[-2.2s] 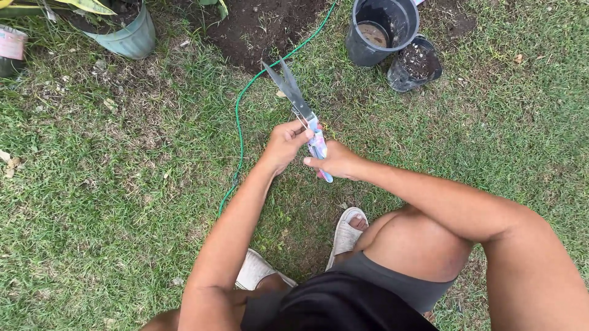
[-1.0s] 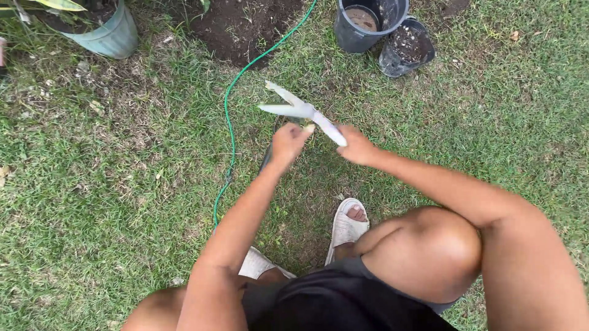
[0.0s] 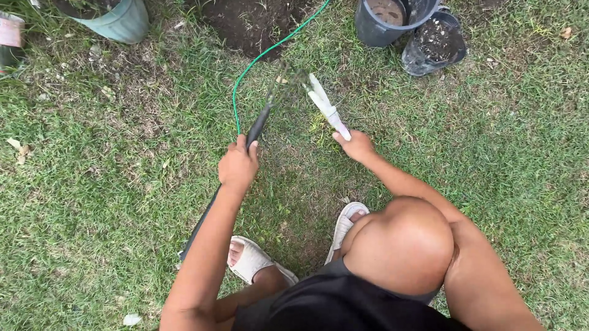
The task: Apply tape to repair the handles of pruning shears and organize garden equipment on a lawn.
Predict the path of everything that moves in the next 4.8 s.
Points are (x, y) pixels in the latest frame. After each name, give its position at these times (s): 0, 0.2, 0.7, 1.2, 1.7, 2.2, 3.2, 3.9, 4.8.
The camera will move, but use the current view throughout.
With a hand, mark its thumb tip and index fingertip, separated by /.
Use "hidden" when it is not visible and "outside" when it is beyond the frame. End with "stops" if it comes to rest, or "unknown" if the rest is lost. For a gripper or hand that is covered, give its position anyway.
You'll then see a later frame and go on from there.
grass shears with pastel floral handles: (329, 111) (325, 114) (317, 109) (332, 100) (309, 87) (316, 98) (316, 102) (318, 107) (305, 93)
black-handled hand rake: (246, 145) (245, 138) (237, 139) (246, 145) (186, 222) stops
left hand: (255, 143)/(243, 142) (249, 143)/(238, 139) (244, 144)/(234, 143) (260, 155)/(246, 149) (318, 127)/(323, 126) (300, 138)/(307, 137) (301, 143)/(310, 146) (293, 150)/(306, 151) (303, 139)/(294, 124)
right hand: (335, 135)/(343, 141) (333, 139)/(340, 144) (323, 132)/(332, 141) (336, 140)/(347, 134) (313, 157)/(319, 134) (327, 116)/(323, 114) (328, 120)/(330, 121) (330, 123)/(330, 125) (321, 113)/(316, 114)

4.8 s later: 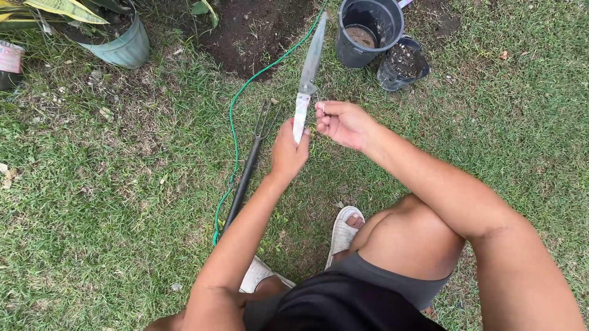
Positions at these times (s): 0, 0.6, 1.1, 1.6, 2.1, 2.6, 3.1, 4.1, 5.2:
grass shears with pastel floral handles: (306, 89) (299, 92) (302, 89) (307, 92) (310, 95) (312, 95) (309, 97) (306, 100) (298, 102)
left hand: (307, 131)/(297, 119) (303, 133)/(292, 124) (307, 130)/(300, 124) (310, 133)/(304, 130) (311, 135)/(311, 136) (313, 136)/(313, 138) (318, 137)/(316, 141) (318, 142)/(317, 141) (296, 128)/(296, 143)
right hand: (321, 106)/(317, 107) (320, 109)/(322, 111) (321, 107)/(323, 107) (321, 108)/(323, 109) (315, 116)/(316, 118) (317, 115)/(318, 118) (314, 117)/(315, 119) (314, 115)/(316, 118) (301, 119)/(300, 119)

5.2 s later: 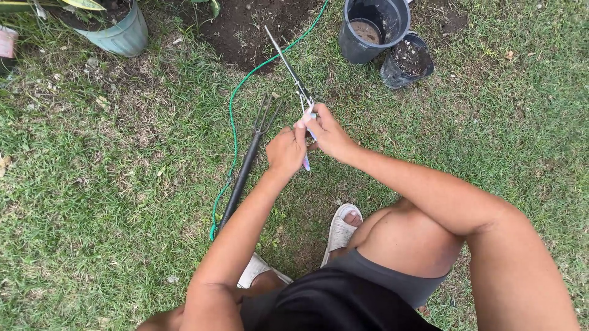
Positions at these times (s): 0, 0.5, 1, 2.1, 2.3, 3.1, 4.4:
grass shears with pastel floral handles: (305, 97) (288, 115) (250, 152) (244, 152) (246, 150) (247, 151) (249, 147)
left hand: (302, 124)/(301, 139) (293, 124)/(291, 128) (250, 163)/(250, 169) (244, 164)/(237, 161) (237, 181)/(244, 167) (244, 174)/(248, 165) (248, 161)/(248, 160)
right hand: (307, 115)/(306, 115) (298, 143)/(294, 121) (261, 191)/(251, 173) (254, 180)/(253, 188) (258, 176)/(258, 187) (260, 197)/(254, 186) (254, 188)/(250, 173)

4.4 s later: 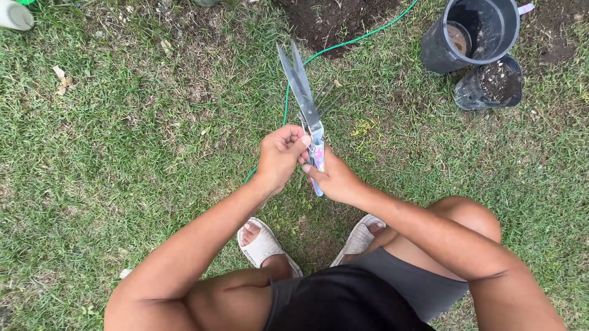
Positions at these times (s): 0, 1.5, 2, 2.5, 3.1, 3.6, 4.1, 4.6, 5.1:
left hand: (309, 139)/(309, 138) (311, 140)/(311, 143) (310, 140)/(309, 137) (308, 136)/(308, 136) (307, 139)/(308, 140) (307, 142)/(302, 146) (305, 142)/(303, 145) (305, 150)/(303, 146) (307, 148)/(303, 150)
right hand: (306, 168)/(306, 151) (306, 171)/(306, 163) (304, 171)/(304, 160) (302, 171)/(303, 152) (302, 171)/(300, 158) (301, 171)/(298, 160) (300, 174)/(301, 155) (305, 160)/(301, 163) (302, 175)/(303, 158)

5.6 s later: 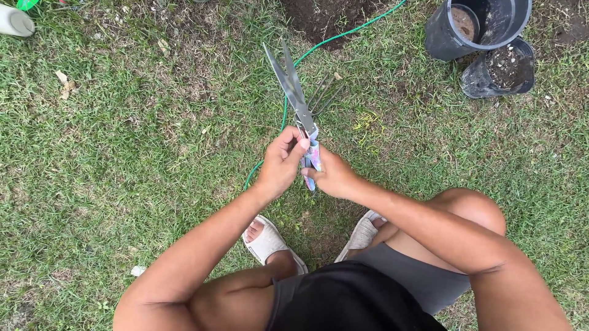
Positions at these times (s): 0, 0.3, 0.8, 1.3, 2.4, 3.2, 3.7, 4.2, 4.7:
left hand: (308, 142)/(306, 145) (306, 139)/(304, 142) (305, 137)/(304, 142) (306, 136)/(304, 139) (300, 144)/(310, 139) (300, 147)/(304, 142) (306, 144)/(312, 130) stops
right hand: (304, 172)/(303, 152) (301, 169)/(302, 150) (300, 165)/(302, 156) (304, 150)/(306, 163) (299, 165)/(303, 160) (299, 164)/(301, 160) (301, 160)/(302, 155) (299, 164)/(302, 160) (299, 168)/(302, 165)

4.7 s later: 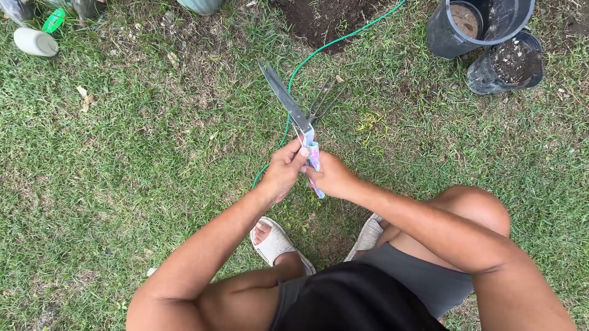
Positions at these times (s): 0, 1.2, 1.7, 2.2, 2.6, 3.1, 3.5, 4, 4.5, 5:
grass shears with pastel floral handles: (305, 127) (300, 124) (302, 115) (298, 111) (300, 115) (302, 112) (302, 114) (300, 115) (293, 116) (294, 114)
left hand: (308, 149)/(314, 134) (304, 148)/(306, 131) (301, 139)/(299, 135) (299, 135)/(299, 137) (298, 143)/(299, 144) (302, 138)/(302, 140) (301, 139)/(302, 140) (298, 140)/(299, 142) (296, 141)/(296, 145) (287, 140)/(287, 143)
right hand: (302, 169)/(305, 166) (301, 160)/(302, 152) (302, 152)/(304, 137) (296, 155)/(294, 135) (300, 166)/(294, 156) (301, 162)/(296, 146) (300, 167)/(294, 148) (296, 164)/(295, 145) (296, 171)/(289, 156) (300, 172)/(288, 163)

